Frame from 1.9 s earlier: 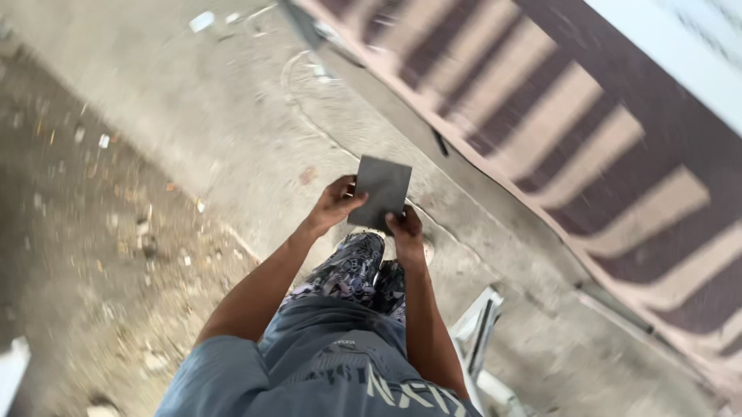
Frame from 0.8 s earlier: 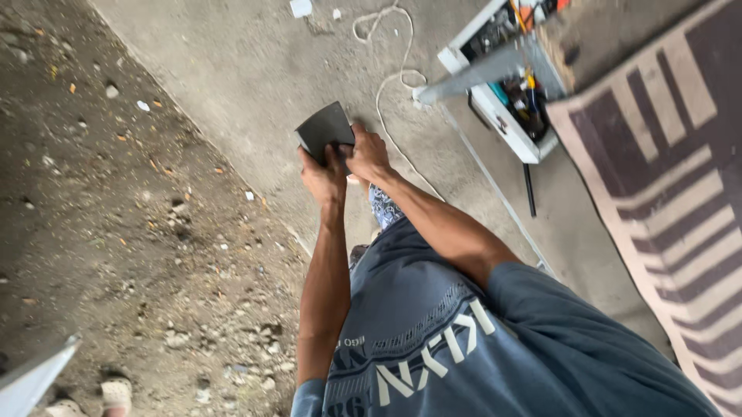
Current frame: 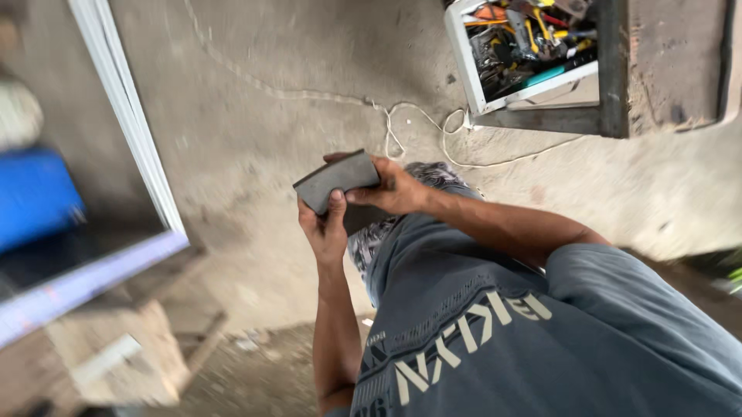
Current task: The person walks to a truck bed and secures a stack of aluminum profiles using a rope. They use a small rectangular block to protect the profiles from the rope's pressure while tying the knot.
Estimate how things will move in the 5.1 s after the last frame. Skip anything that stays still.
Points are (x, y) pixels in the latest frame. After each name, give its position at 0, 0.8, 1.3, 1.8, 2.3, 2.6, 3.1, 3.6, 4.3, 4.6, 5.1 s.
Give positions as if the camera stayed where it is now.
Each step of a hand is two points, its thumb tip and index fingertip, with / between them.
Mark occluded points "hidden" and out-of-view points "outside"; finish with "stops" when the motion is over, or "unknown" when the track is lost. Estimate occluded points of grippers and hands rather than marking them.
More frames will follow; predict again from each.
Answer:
dark gray rubber pad: (340, 185) outside outside outside outside outside outside hidden outside (322, 17) (212, 373)
blue utility knife: hidden hidden hidden hidden hidden hidden outside outside outside (246, 62) (179, 353)
left hand: (335, 192)/(324, 179) outside outside outside outside outside outside unknown
right hand: (348, 196)/(331, 160) outside outside outside outside outside outside outside outside (264, 40)/(291, 67) (211, 318)/(215, 327)

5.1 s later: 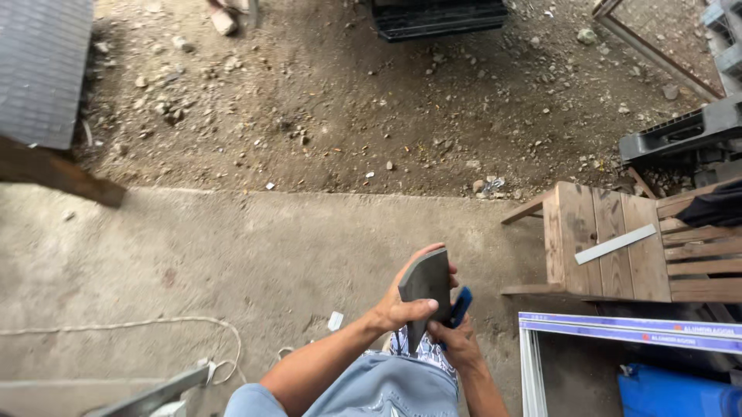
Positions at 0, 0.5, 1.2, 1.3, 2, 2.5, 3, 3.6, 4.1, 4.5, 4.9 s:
dark gray rubber pad: (425, 290) (486, 84) outside outside outside outside outside outside outside outside outside
blue utility knife: (459, 309) (533, 88) outside outside outside outside outside outside outside outside outside
left hand: (433, 307)/(443, 245) (499, 96)/(498, 101) outside outside outside outside outside outside outside outside outside
right hand: (432, 320)/(435, 304) (501, 108)/(501, 107) outside outside outside outside outside outside outside outside outside

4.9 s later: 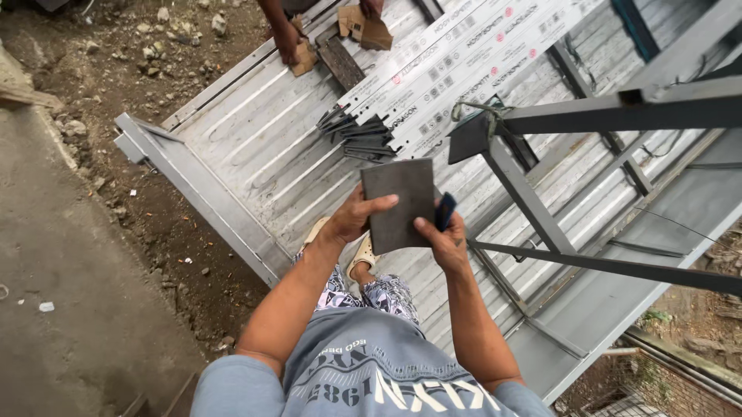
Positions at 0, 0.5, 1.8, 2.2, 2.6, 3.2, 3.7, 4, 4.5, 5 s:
dark gray rubber pad: (400, 205) (388, 227) (344, 173) (265, 141) (288, 79) outside outside outside outside outside
blue utility knife: (444, 212) (422, 231) (377, 197) (290, 141) (345, 77) outside outside outside outside outside
left hand: (395, 197)/(406, 173) (386, 229)/(400, 192) (345, 190)/(348, 138) (247, 107)/(254, 121) (249, 44)/(257, 58) outside outside outside outside outside
right hand: (418, 220)/(418, 201) (409, 260)/(406, 217) (339, 237)/(369, 170) (280, 186)/(297, 106) (319, 84)/(325, 84) outside outside outside outside outside

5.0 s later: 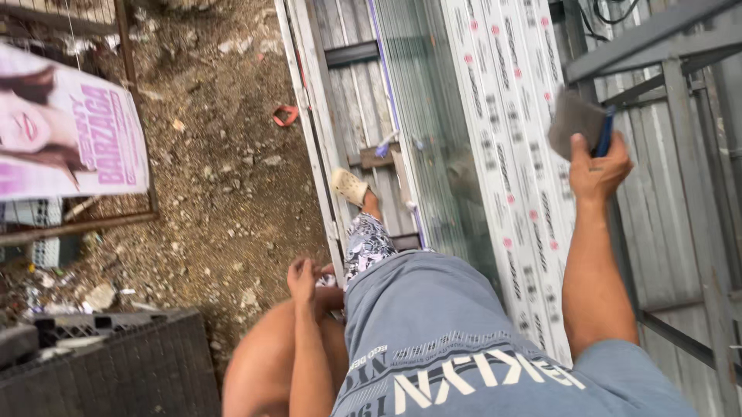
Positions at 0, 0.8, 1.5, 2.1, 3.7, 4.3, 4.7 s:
dark gray rubber pad: (577, 125) outside outside outside hidden hidden hidden
blue utility knife: (605, 133) outside outside outside outside outside outside
left hand: (308, 259)/(307, 255) (279, 30)/(283, 47) outside outside outside outside outside
right hand: (576, 138)/(592, 137) outside outside outside outside outside outside

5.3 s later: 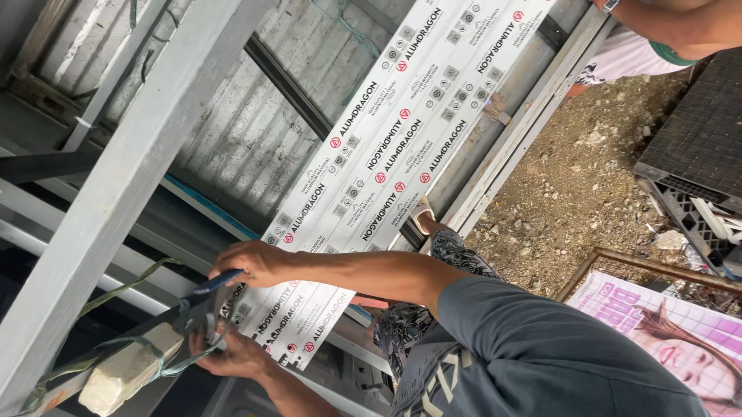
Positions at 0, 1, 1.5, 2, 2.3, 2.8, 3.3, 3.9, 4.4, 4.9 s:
dark gray rubber pad: (204, 315) (342, 236) (358, 246) (360, 268) (367, 267) (360, 263) (356, 262) (363, 198) stops
blue utility knife: (220, 280) (363, 215) (379, 209) (361, 240) (363, 247) (349, 275) (343, 258) (302, 255) (271, 300) (267, 326)
teal rope: (174, 361) (174, 361) (174, 361) (174, 361) (174, 361) (174, 361) (174, 361) (176, 347) (182, 379) hidden
left hand: (221, 320)/(204, 326) (339, 258)/(333, 245) (348, 269)/(342, 245) (345, 278)/(362, 249) (384, 295)/(376, 259) (380, 278)/(377, 256) (356, 279)/(353, 263) (179, 352)/(183, 340) (164, 364)/(118, 414) (151, 356)/(114, 381)
right hand: (225, 290)/(208, 280) (354, 241)/(361, 208) (375, 235)/(368, 213) (363, 260)/(369, 238) (368, 269)/(369, 241) (362, 282)/(350, 252) (357, 259)/(352, 242) (324, 236)/(304, 220) (294, 273)/(278, 264) (302, 298)/(278, 284)

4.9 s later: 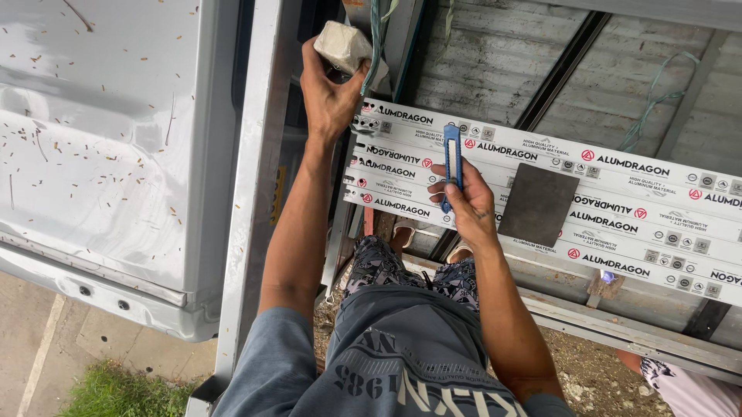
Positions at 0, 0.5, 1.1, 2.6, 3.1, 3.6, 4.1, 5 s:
blue utility knife: (452, 164) (419, 73) (453, 155) (732, 277) (732, 217) (726, 228) stops
white foam block: (344, 49) (351, 51) (350, 171) (571, 290) (507, 226) (368, 94) (375, 98) (378, 90)
teal rope: hidden hidden (385, 134) (669, 255) (704, 200) (696, 173) stops
left hand: (370, 62)/(336, 36) (377, 66)/(340, 41) (352, 201)/(335, 158) (586, 272)/(590, 269) (510, 225)/(496, 205) (383, 97)/(352, 88) (392, 102)/(361, 79) (397, 91)/(366, 75)
right hand: (449, 183)/(452, 155) (414, 81)/(433, 83) (429, 170)/(436, 169) (696, 261)/(708, 266) (699, 235)/(721, 227) (575, 190)/(615, 174) (388, 144)/(422, 103) (388, 150)/(423, 106)

